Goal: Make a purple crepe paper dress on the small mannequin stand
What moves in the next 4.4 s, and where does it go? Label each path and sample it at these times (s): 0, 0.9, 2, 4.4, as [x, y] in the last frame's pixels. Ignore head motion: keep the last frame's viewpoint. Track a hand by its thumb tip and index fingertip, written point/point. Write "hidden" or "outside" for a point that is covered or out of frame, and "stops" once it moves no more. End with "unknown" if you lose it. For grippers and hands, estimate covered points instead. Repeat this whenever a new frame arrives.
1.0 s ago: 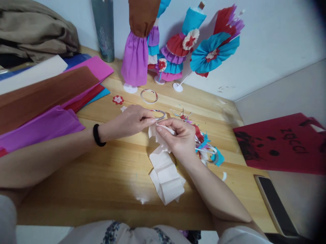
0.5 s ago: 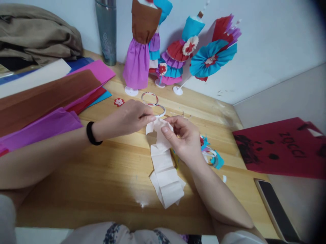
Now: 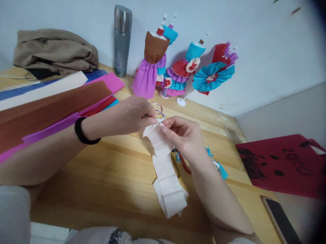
silver wire ring: [158, 115] [162, 124] stops
left hand: [153, 119]/[143, 127] [154, 127]/[149, 134] [158, 127]/[150, 134] [155, 125]/[151, 132]
right hand: [158, 128]/[160, 129] [160, 132]/[164, 135] [161, 131]/[168, 133] [163, 128]/[169, 131]

